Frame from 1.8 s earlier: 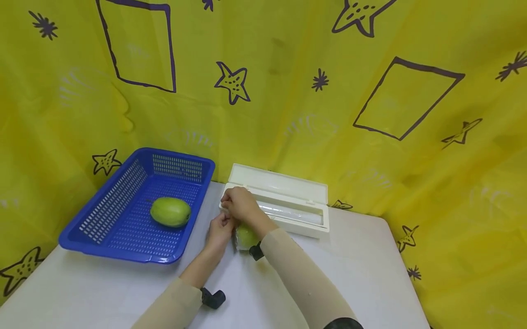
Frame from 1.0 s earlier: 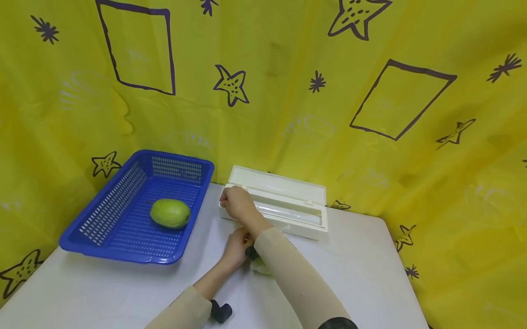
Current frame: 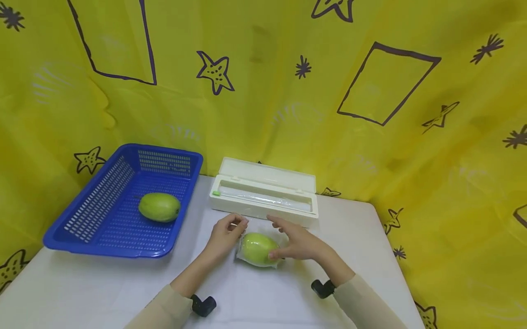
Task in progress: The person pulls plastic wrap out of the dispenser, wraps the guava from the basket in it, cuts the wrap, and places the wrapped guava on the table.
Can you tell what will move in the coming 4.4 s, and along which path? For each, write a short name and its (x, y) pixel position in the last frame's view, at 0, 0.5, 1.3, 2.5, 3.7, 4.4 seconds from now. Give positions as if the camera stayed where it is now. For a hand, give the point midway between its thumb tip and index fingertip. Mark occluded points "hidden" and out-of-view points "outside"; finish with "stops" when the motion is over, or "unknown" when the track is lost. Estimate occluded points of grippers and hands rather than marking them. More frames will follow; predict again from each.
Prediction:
green guava: (259, 249) (258, 238) (263, 236) (253, 233) (256, 234) (260, 236)
left hand: (251, 224) (248, 231) (271, 231) (255, 215) (263, 213) (269, 217)
right hand: (270, 233) (272, 234) (271, 240) (258, 230) (252, 230) (262, 234)

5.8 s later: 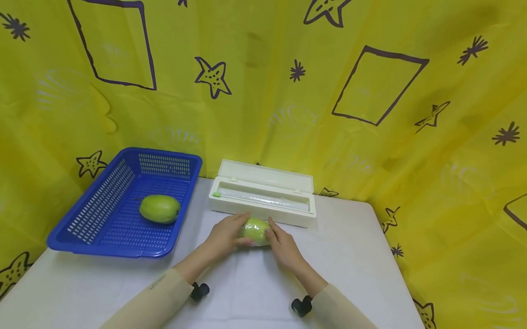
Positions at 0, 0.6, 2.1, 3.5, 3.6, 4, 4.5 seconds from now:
green guava: (257, 232) (257, 244) (337, 240) (324, 243) (327, 239) (336, 237) (342, 241)
left hand: (256, 228) (255, 232) (332, 241) (226, 194) (222, 195) (224, 195) (219, 192)
right hand: (272, 223) (288, 242) (350, 238) (321, 234) (326, 235) (336, 235) (306, 218)

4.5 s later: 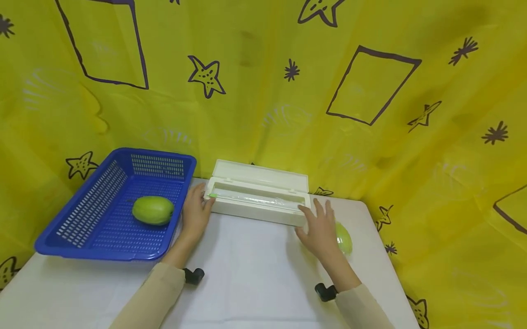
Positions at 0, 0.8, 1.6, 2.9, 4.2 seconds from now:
small green cutter slider: (212, 195) (212, 194) (230, 197) (230, 198) hidden
left hand: (214, 192) (213, 196) (214, 196) (230, 200) (229, 186)
right hand: (301, 217) (215, 194) (232, 191) (235, 191) (287, 198)

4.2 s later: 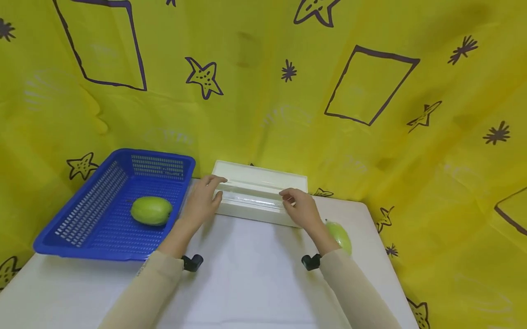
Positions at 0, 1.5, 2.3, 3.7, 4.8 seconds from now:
clear plastic wrap sheet: (252, 198) (254, 195) (254, 190) (259, 182) (262, 172)
left hand: (227, 187) (227, 186) (221, 176) (223, 156) (224, 140)
right hand: (285, 198) (287, 200) (295, 189) (308, 172) (315, 155)

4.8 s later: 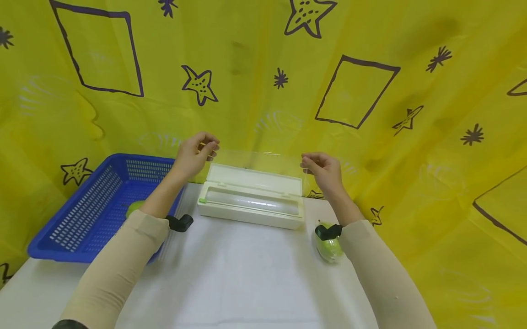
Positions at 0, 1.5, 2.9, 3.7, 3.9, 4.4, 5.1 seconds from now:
clear plastic wrap sheet: (256, 174) (257, 167) (258, 166) (252, 233) (256, 244) (243, 264) (242, 269)
left hand: (219, 143) (218, 133) (210, 126) (212, 256) (220, 277) (195, 294) (196, 299)
right hand: (307, 157) (317, 146) (328, 141) (342, 230) (343, 247) (310, 294) (285, 323)

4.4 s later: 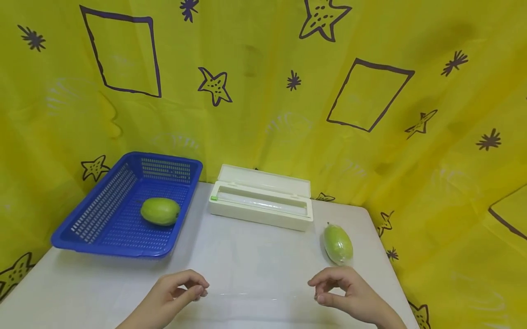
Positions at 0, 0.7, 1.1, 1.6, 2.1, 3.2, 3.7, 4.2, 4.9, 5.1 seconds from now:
green guava: (161, 211) (161, 211) (161, 211) (161, 211) (161, 211) (161, 211) (156, 203) (155, 210) (149, 200) (149, 198)
clear plastic wrap sheet: (259, 256) (256, 263) (258, 266) (259, 268) (255, 270) (251, 259) stops
left hand: (207, 289) (206, 295) (210, 307) (210, 315) (210, 299) (144, 209) (149, 211) (147, 210) (146, 205) (146, 202)
right hand: (320, 294) (293, 323) (295, 328) outside (293, 310) (185, 213) (165, 214) (160, 218) (159, 211) (159, 209)

